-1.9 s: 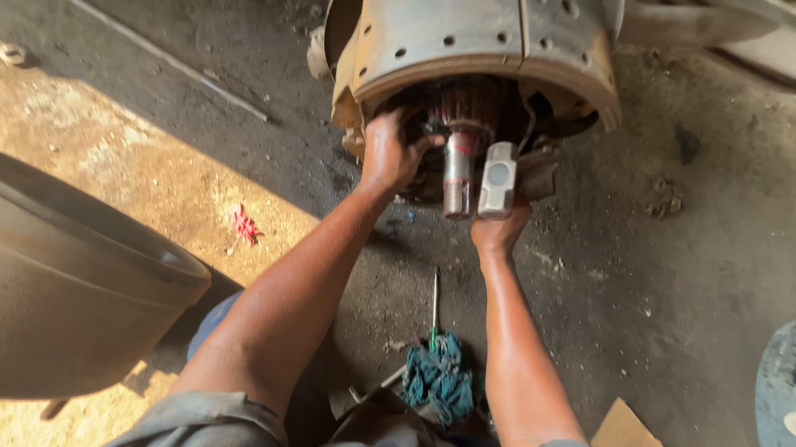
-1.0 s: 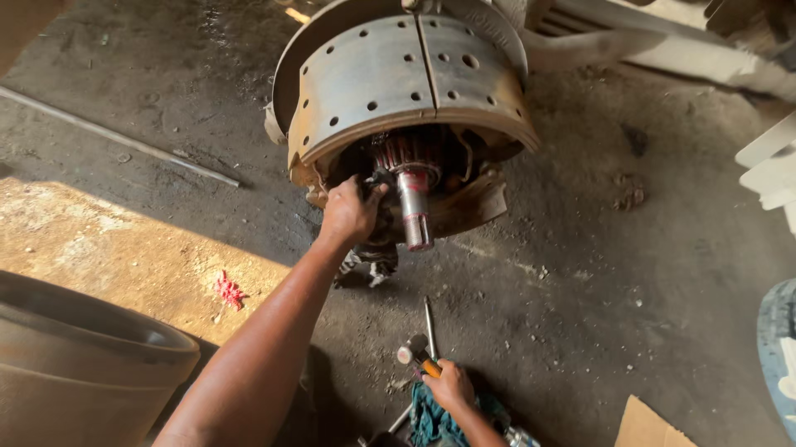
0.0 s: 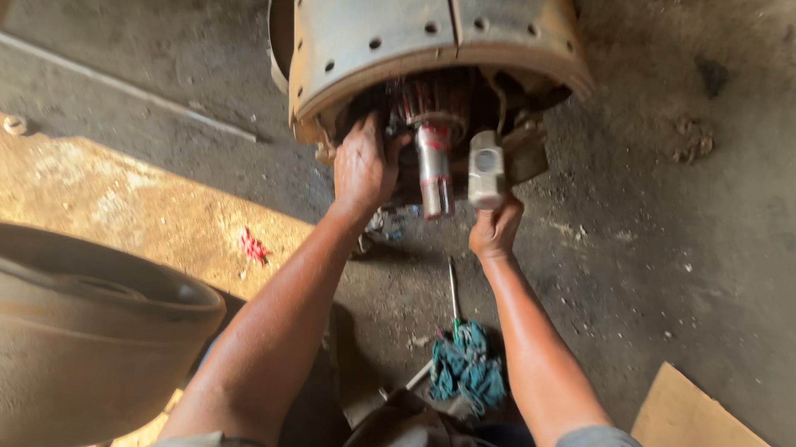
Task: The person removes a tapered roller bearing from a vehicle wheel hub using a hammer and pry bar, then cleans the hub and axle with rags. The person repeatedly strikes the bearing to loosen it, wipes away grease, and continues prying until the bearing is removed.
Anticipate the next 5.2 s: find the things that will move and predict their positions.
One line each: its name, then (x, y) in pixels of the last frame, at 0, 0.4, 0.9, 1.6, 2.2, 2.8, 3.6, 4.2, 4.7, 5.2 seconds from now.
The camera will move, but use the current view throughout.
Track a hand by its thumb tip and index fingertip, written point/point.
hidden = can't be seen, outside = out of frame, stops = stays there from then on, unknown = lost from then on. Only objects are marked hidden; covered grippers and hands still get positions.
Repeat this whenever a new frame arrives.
hammer with orange wooden handle: (488, 181) (492, 191) (480, 189) (459, 311) (476, 341) stops
gray striped rag: (377, 228) (377, 228) (377, 228) (377, 228) (378, 334) (416, 320) stops
tapered roller bearing: (432, 106) (432, 106) (432, 106) (432, 106) (432, 106) (450, 113) (447, 109) (443, 113) (444, 105) (445, 100)
left hand: (404, 135)/(381, 116) (401, 141)/(376, 119) (400, 140)/(373, 119) (399, 151)/(370, 130) (398, 228)/(375, 225) (410, 118)/(378, 109) (411, 112)/(392, 102) (425, 139)/(383, 109) (428, 134)/(393, 98) (430, 126)/(396, 92)
right hand: (481, 193)/(479, 190) (493, 199)/(487, 193) (479, 200)/(468, 211) (457, 314)/(463, 325) (430, 307)/(421, 295) (483, 112)/(487, 95) (479, 103)/(476, 90) (471, 138)/(474, 114) (474, 128)/(479, 101) (474, 125)/(478, 105)

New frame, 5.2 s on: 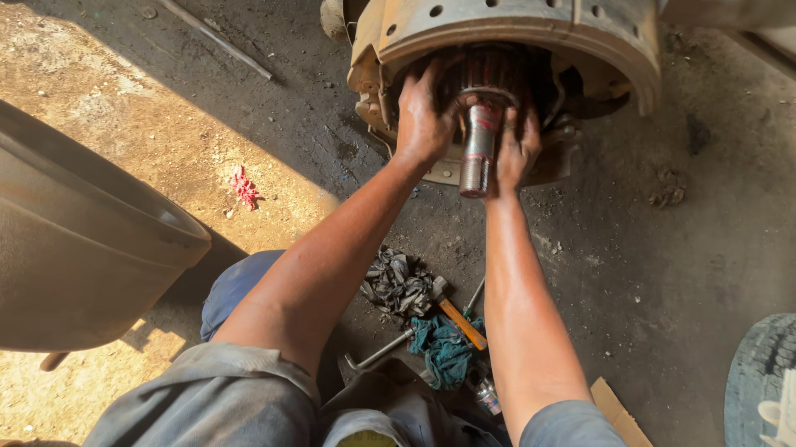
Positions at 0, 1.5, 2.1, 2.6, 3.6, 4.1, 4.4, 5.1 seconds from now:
left hand: (472, 100)/(450, 57) (482, 57)/(480, 39) (457, 53)/(447, 46) (463, 38)/(450, 30) (465, 29)/(453, 25) (465, 42)/(449, 40) (456, 43)/(443, 44) (451, 35)/(443, 47)
right hand: (511, 110)/(516, 93) (518, 99)/(522, 64) (513, 77)/(485, 75) (513, 66)/(481, 66) (519, 53)/(485, 55) (515, 66)/(483, 64) (518, 94)/(491, 82) (529, 84)/(506, 66)

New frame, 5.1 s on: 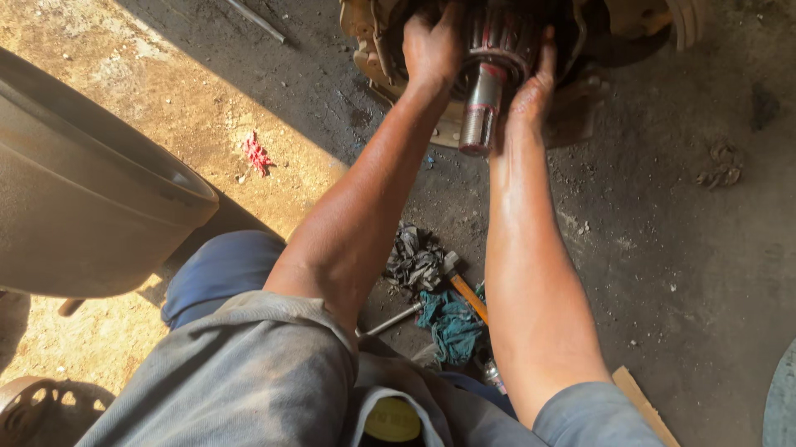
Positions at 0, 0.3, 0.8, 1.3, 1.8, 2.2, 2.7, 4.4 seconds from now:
gray striped rag: (417, 260) (417, 260) (402, 247) (403, 265) (442, 268) (466, 271) (428, 263) (415, 222)
tapered roller bearing: (500, 40) (497, 57) (490, 42) stops
right hand: (554, 39)/(528, 20) (544, 76)/(527, 55) (391, 277)/(415, 239) (446, 260)/(432, 249) (459, 272)/(437, 258) (497, 272)/(475, 260) (429, 286)/(432, 266) unknown

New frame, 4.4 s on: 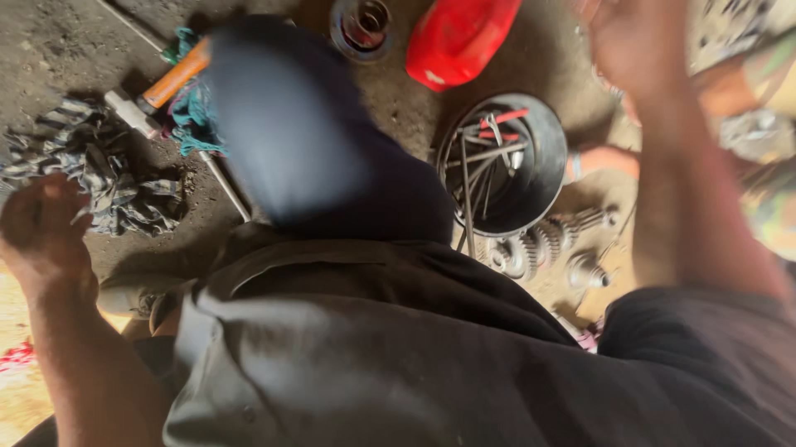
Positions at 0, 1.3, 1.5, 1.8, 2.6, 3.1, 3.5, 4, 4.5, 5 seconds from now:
left hand: (60, 190)/(59, 179) (150, 151)/(121, 133) (174, 127)/(146, 103) outside outside outside outside outside outside outside

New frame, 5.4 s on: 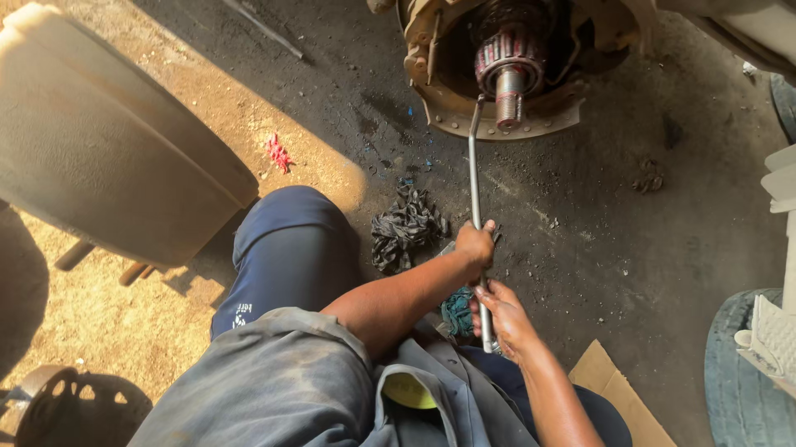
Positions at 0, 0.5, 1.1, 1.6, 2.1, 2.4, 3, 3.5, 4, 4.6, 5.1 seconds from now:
L-shaped steel pry bar: (476, 217) (565, 235) (527, 131) (541, 154) (542, 137) (538, 139) (545, 135) (541, 152) (545, 152) (573, 150) (550, 140)
left hand: (495, 216)/(485, 229) (572, 273)/(561, 278) (527, 149)/(523, 176) (547, 136)/(546, 168) (538, 162)/(529, 188) (539, 154)/(535, 183) (549, 148)/(545, 181) (532, 198)/(532, 227) (524, 237)/(536, 280) (577, 237)/(573, 274) (569, 167)/(551, 172)
right hand: (478, 288)/(473, 291) (519, 338)/(526, 331) (492, 227)/(485, 228) (527, 244)/(519, 239) (493, 246)/(481, 256) (504, 251)/(493, 262) (515, 252)/(500, 260) (526, 257)/(507, 277) (531, 263)/(513, 272) (566, 266)/(534, 282) (520, 275)/(515, 300)

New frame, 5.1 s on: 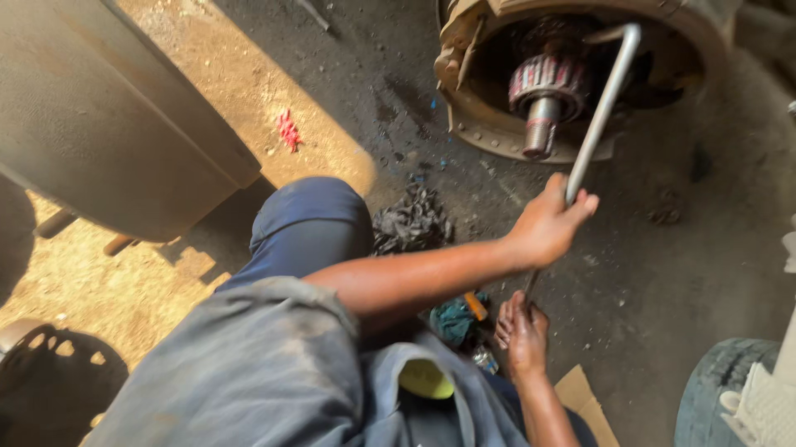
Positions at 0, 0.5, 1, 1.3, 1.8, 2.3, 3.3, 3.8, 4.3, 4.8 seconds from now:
L-shaped steel pry bar: (581, 168) (471, 238) (522, 221) (525, 214) (508, 232) stops
left hand: (596, 203)/(576, 203) (486, 225)/(483, 248) (524, 199)/(533, 216) (527, 190)/(537, 208) (509, 195)/(515, 214) (506, 193)/(510, 213) (506, 188)/(511, 210) (512, 215)/(513, 234) (511, 211)/(511, 232) (517, 226)/(516, 241)
right hand: (521, 299)/(511, 323) (497, 348)/(492, 365) (545, 323)/(555, 320) (539, 317)/(542, 305) (514, 313)/(502, 320) (504, 307)/(497, 320) (503, 312)/(496, 321) (498, 304)/(498, 316) (490, 303)/(490, 313) (493, 314)/(495, 323)

